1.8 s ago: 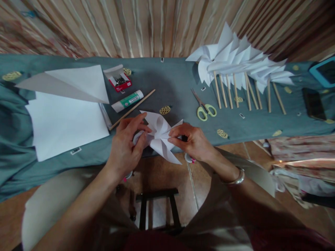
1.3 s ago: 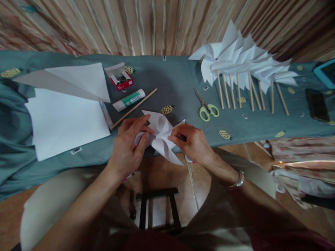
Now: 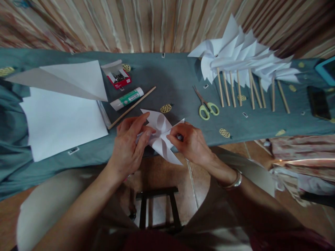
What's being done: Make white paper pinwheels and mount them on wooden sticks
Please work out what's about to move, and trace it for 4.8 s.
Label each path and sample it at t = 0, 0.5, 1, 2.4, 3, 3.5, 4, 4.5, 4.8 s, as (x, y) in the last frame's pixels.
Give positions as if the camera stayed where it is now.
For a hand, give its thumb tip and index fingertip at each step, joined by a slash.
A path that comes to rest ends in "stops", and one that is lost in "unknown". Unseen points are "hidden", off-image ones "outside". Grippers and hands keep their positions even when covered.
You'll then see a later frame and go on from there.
left hand: (151, 131)/(152, 114) (161, 138)/(165, 122) (164, 142)/(168, 123) (140, 127)/(134, 102) (136, 129)/(134, 111) (134, 130)/(134, 117) (148, 142)/(150, 137) (100, 80)/(99, 76) (81, 70)/(85, 64)
right hand: (170, 135)/(172, 141) (171, 135)/(173, 142) (170, 135)/(172, 142) (167, 142)/(160, 142) (163, 143)/(159, 142) (179, 123)/(170, 121) (173, 107)/(166, 102) (169, 102)/(163, 103) (156, 106)/(149, 109)

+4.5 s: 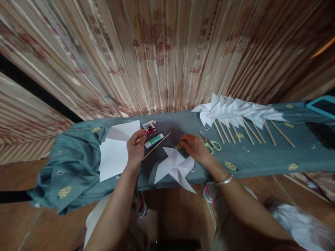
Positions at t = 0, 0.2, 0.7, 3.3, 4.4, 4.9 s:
left hand: (146, 133)/(145, 131) (141, 131)/(140, 127) (137, 130)/(136, 125) (136, 130)/(134, 125) (134, 130)/(134, 125) (161, 149)/(164, 147)
right hand: (182, 142)/(178, 142) (174, 145)/(170, 147) (153, 127)/(151, 129) (149, 127)/(149, 127) (149, 125)/(148, 126) (184, 149)/(185, 148)

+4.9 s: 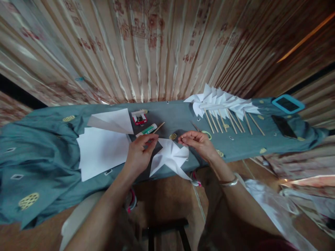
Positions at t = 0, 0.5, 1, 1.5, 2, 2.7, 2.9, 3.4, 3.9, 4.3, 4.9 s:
white paper pinwheel: (171, 157) (171, 157) (171, 155) (167, 149) (170, 138) (164, 134) (165, 134) (164, 133) (163, 133) (162, 131) (160, 131)
small metal thumbtack: (181, 139) (184, 144) (185, 144) (187, 145) (189, 146) (177, 157) (174, 158) (169, 160) hidden hidden hidden
left hand: (157, 140)/(160, 138) (169, 178)/(164, 168) (169, 165)/(172, 163) (172, 150)/(172, 148) (175, 142)/(173, 142) (167, 137)/(165, 138) (167, 137)/(165, 137) (166, 136)/(164, 136) (165, 135)/(164, 136) (165, 133)/(162, 134) (162, 133)/(160, 135)
right hand: (181, 139)/(181, 139) (183, 146)/(183, 143) (175, 142)/(175, 143) (183, 139)/(181, 138) (193, 148)/(190, 145) (178, 160)/(178, 156) (175, 160)/(175, 157) (170, 161)/(169, 158) (162, 162)/(158, 165) (158, 158)/(154, 163) (156, 159)/(158, 156)

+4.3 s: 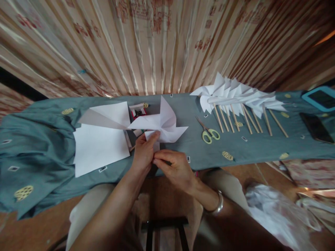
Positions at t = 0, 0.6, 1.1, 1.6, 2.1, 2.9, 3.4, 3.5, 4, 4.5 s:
white paper pinwheel: (161, 128) (160, 128) (167, 133) (168, 135) (170, 137) stops
left hand: (162, 131)/(160, 132) (159, 131)/(158, 133) (165, 137)/(165, 139) (167, 140)/(169, 142) (169, 142)/(170, 142) (169, 144)/(171, 145) (168, 144)/(170, 144) (169, 144)/(171, 144) stops
right hand: (154, 159)/(149, 164) (150, 161)/(153, 157) (173, 144)/(171, 144) (176, 143)/(172, 144) (177, 143)/(173, 144) (176, 145)/(171, 144) (176, 144)/(172, 145) stops

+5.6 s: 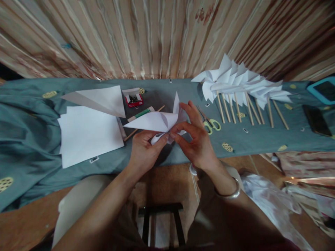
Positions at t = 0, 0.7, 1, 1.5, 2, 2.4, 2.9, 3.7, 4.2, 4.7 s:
white paper pinwheel: (167, 129) (168, 129) (168, 129) (168, 129) (166, 126) (169, 130) (172, 131) (196, 119) (205, 121) (202, 126)
wooden stick: (136, 131) (136, 131) (136, 131) (136, 131) (136, 131) (136, 131) (136, 131) (136, 131) (150, 117) (161, 121)
small metal thumbtack: (170, 133) (169, 131) (169, 131) (170, 130) (166, 126) (169, 130) (172, 131) hidden hidden hidden
left hand: (168, 135)/(170, 137) (167, 134)/(166, 140) (167, 133)/(167, 139) (168, 134)/(169, 136) (166, 129)/(164, 127) (169, 134)/(167, 131) (171, 136)/(169, 133) (156, 123)/(159, 116) (156, 123)/(158, 115) (156, 124)/(163, 116)
right hand: (172, 135)/(172, 136) (172, 133)/(171, 134) (172, 132)/(171, 132) (173, 130)/(177, 118) (177, 130)/(190, 103) (179, 143)/(174, 133) (173, 136)/(172, 129) (196, 122)/(197, 115) (206, 124)/(203, 113) (202, 131)/(201, 118)

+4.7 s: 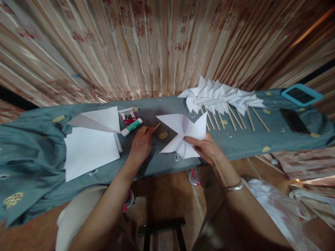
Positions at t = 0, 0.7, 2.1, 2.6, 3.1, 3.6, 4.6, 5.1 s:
white paper pinwheel: (184, 136) (170, 165) (161, 182) (162, 180) (163, 175) (166, 173) stops
wooden stick: (150, 134) (159, 151) (155, 151) (159, 150) (162, 153) (166, 157) (152, 164) (151, 164)
left hand: (149, 137)/(155, 129) (161, 154)/(164, 155) (158, 149)/(156, 163) (162, 152)/(161, 162) (165, 154)/(164, 164) (165, 161)/(169, 159) (165, 164)/(170, 161) (165, 164)/(171, 162)
right hand: (183, 140)/(183, 129) (179, 165)/(169, 158) (167, 182)/(164, 176) (169, 179)/(164, 176) (173, 175)/(165, 169) (174, 173)/(168, 165) stops

